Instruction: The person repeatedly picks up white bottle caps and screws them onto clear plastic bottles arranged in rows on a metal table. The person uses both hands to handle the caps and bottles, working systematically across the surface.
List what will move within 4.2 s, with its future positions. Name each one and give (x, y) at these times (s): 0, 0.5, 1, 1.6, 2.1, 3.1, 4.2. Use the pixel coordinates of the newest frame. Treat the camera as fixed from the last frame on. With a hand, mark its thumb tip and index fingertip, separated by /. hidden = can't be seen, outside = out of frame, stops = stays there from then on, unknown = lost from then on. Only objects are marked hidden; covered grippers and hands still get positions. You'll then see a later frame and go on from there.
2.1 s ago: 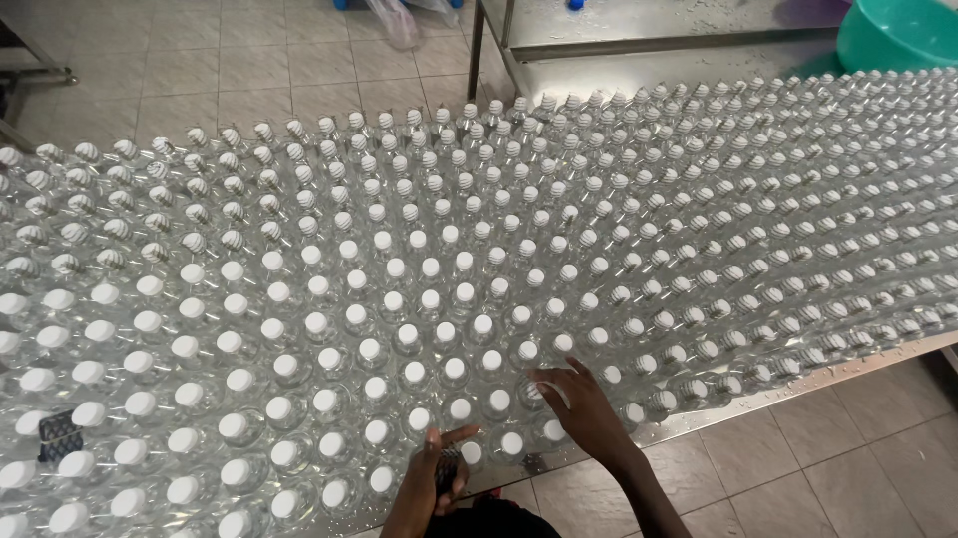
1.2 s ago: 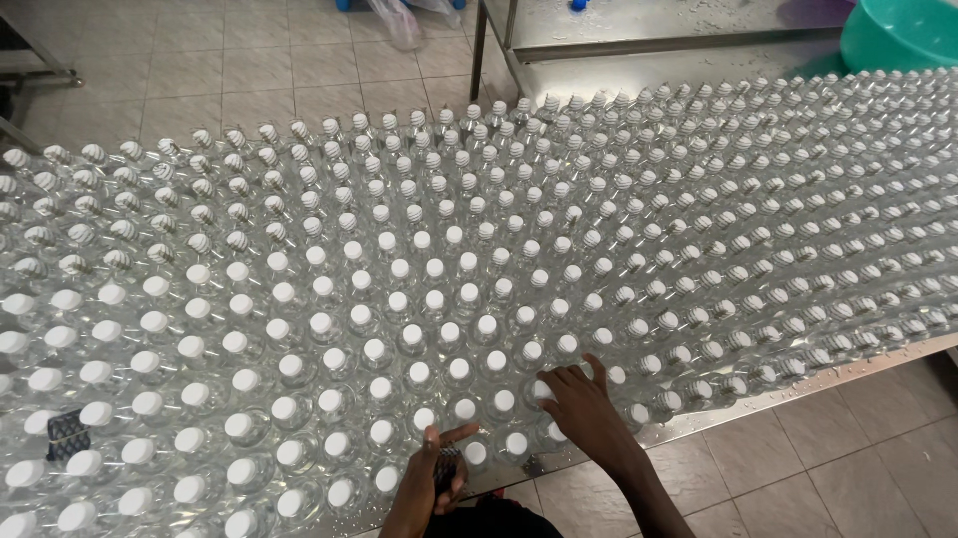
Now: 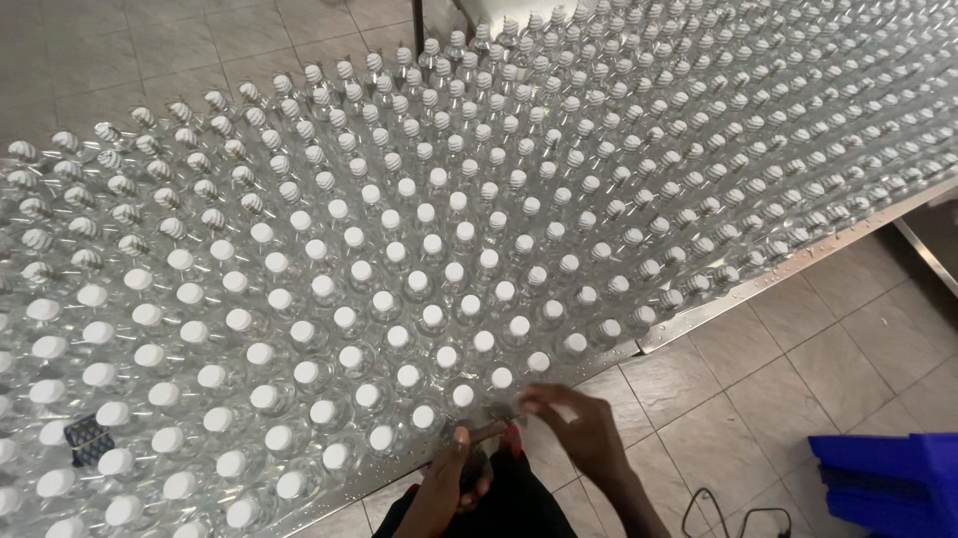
stack of black-printed clear cap seals: (473, 472) (478, 464) (524, 469) (527, 464) (535, 488) (449, 483) (406, 485)
clear printed cap seal: (527, 405) (574, 341) (571, 341) (573, 346) (578, 344) hidden hidden
clear printed cap seal: hidden hidden hidden hidden hidden (488, 213) (435, 177)
left hand: (461, 426)/(505, 424) (456, 425)/(499, 412) (499, 434)/(535, 414) (505, 435)/(533, 409) (513, 435)/(545, 454) (423, 451)/(466, 429) (369, 460)/(415, 429)
right hand: (529, 407)/(523, 398) (581, 344)/(570, 329) (594, 348)/(565, 338) (572, 361)/(560, 322) (533, 470)/(533, 455) (492, 215)/(485, 206) (436, 178)/(431, 169)

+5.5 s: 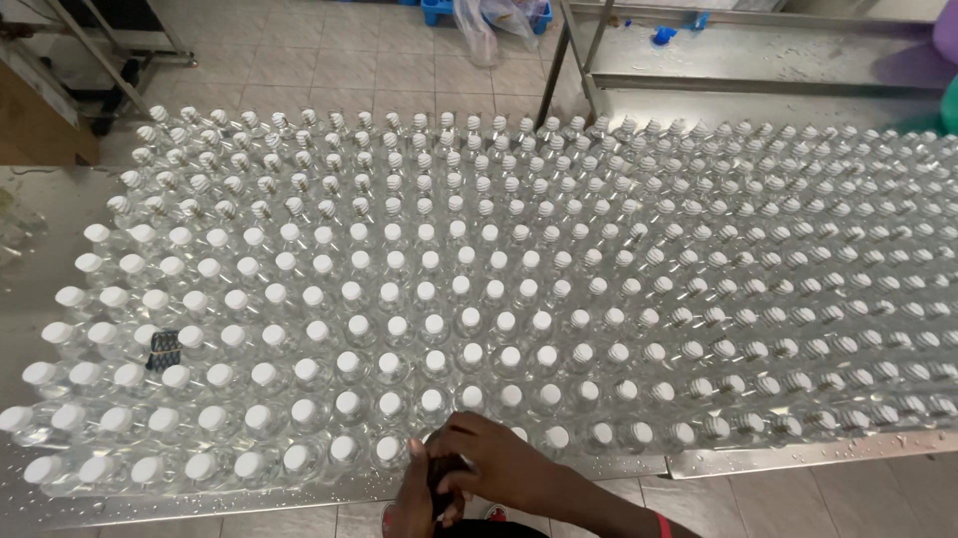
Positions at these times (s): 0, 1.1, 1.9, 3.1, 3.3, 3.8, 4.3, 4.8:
stack of black-printed clear cap seals: (442, 478) (402, 515) (456, 473) (387, 513) (393, 512) (395, 508) (410, 504) (457, 492)
clear printed cap seal: hidden (524, 256) (464, 442) (528, 256) (529, 256) (531, 258) (529, 262) hidden
left hand: (410, 441)/(467, 476) (373, 476)/(437, 460) (447, 428)/(484, 449) (366, 479)/(417, 461) (372, 477)/(422, 461) (374, 472)/(425, 456) (389, 461)/(443, 448) (437, 454)/(479, 455)
right hand: (439, 486)/(431, 457) (540, 251)/(543, 245) (466, 446)/(462, 437) (532, 249)/(530, 245) (537, 256)/(531, 243) (531, 269)/(526, 255) (529, 273)/(519, 246) (453, 496)/(447, 462)

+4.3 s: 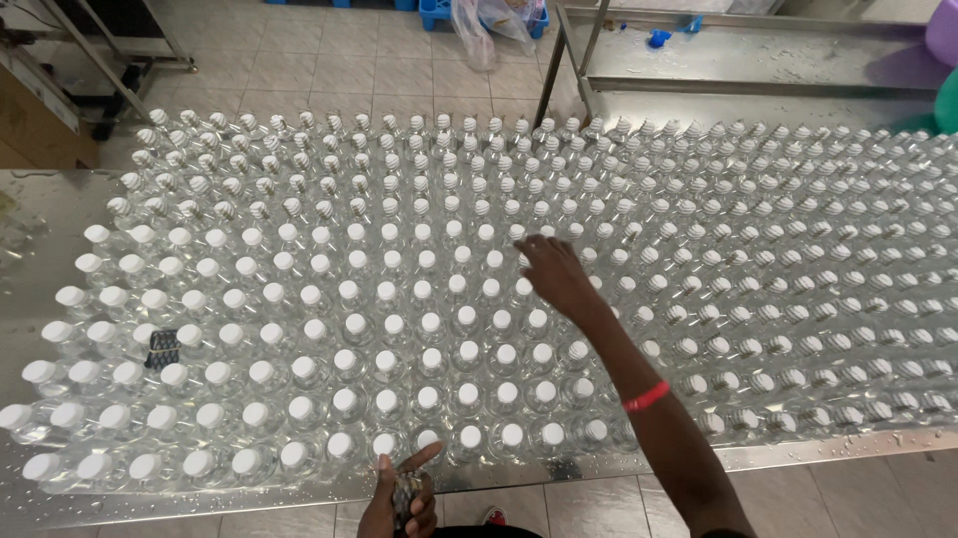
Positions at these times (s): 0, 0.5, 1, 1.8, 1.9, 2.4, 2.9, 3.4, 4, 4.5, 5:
stack of black-printed clear cap seals: (406, 499) (452, 487) (436, 500) (391, 508) (389, 507) (391, 502) (393, 498) (419, 493) (460, 507) (423, 501) (409, 509)
clear printed cap seal: hidden hidden (491, 392) (524, 281) (523, 280) (524, 283) (522, 284) (520, 292) hidden hidden hidden
left hand: (385, 456)/(440, 444) (432, 449)/(475, 451) (422, 457)/(470, 445) (369, 474)/(419, 454) (365, 473)/(417, 453) (367, 471)/(418, 451) (370, 468)/(424, 449) (396, 450)/(445, 429) (453, 459)/(499, 480) (408, 459)/(458, 447) (390, 467)/(444, 452)
right hand: (525, 270)/(515, 244) (448, 488)/(442, 455) (499, 388)/(500, 371) (532, 270)/(529, 267) (528, 270)/(527, 266) (527, 280)/(526, 278) (525, 295)/(523, 279) (460, 424)/(451, 404) (468, 478)/(464, 461) (542, 322)/(540, 320) (536, 304)/(537, 307)

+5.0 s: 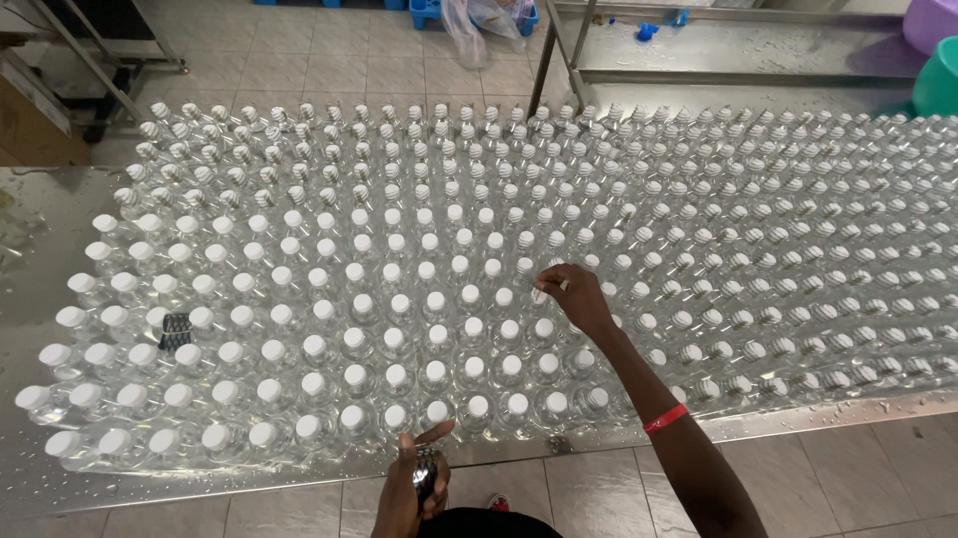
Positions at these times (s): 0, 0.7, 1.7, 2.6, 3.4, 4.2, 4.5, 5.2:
stack of black-printed clear cap seals: (424, 475) (427, 471) (428, 471) (469, 467) (441, 469) stops
left hand: (404, 435)/(455, 422) (407, 431)/(458, 422) (412, 428)/(461, 423) (461, 431)/(501, 444) (424, 428)/(471, 419) stops
right hand: (537, 281)/(539, 284) (540, 305)/(539, 271) (557, 273)/(548, 262) (476, 444)/(465, 425) (542, 314)/(540, 308) (545, 332)/(536, 326) (530, 366)/(514, 351) (554, 315)/(553, 308)

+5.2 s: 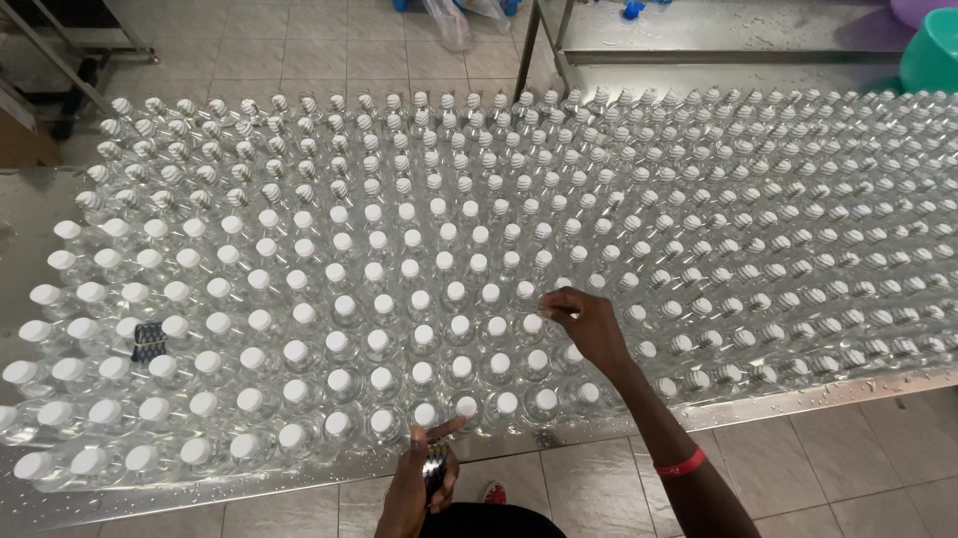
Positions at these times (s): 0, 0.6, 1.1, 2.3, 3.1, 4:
clear printed cap seal: hidden hidden hidden hidden (484, 415) (538, 359)
left hand: (417, 428)/(467, 420) (410, 428)/(458, 420) (414, 429)/(459, 420) (422, 426)/(482, 466) (423, 435)/(473, 425) (418, 436)/(469, 429)
right hand: (543, 312)/(541, 305) (544, 312)/(526, 306) (545, 321)/(521, 313) (451, 473)/(441, 449) (489, 411)/(487, 402) (547, 364)/(542, 356)

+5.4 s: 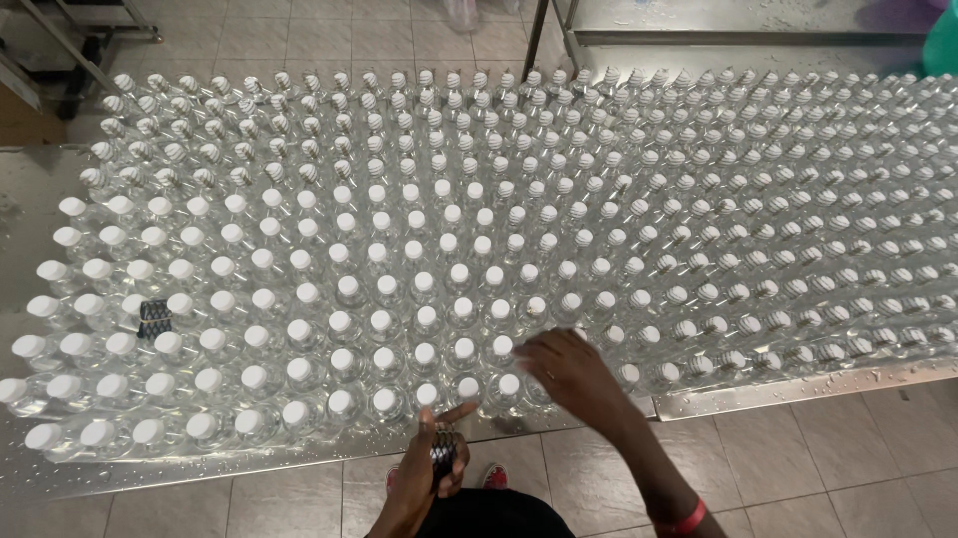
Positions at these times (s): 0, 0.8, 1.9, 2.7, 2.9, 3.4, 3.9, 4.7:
stack of black-printed clear cap seals: (443, 454) (465, 463) (455, 458) (460, 457) (461, 458) (458, 457) (453, 456) (455, 470)
left hand: (425, 411)/(478, 405) (460, 420)/(495, 447) (445, 415)/(488, 415) (451, 412)/(494, 413) (453, 413)/(496, 413) (450, 412)/(494, 415) (440, 412)/(487, 411) (448, 425)/(496, 431)
right hand: (524, 365)/(515, 352) (476, 439)/(467, 426) (555, 383)/(550, 372) (550, 397)/(550, 394) (550, 393)/(547, 390) (554, 394)/(540, 378) (542, 401)/(534, 369) (467, 441)/(460, 430)

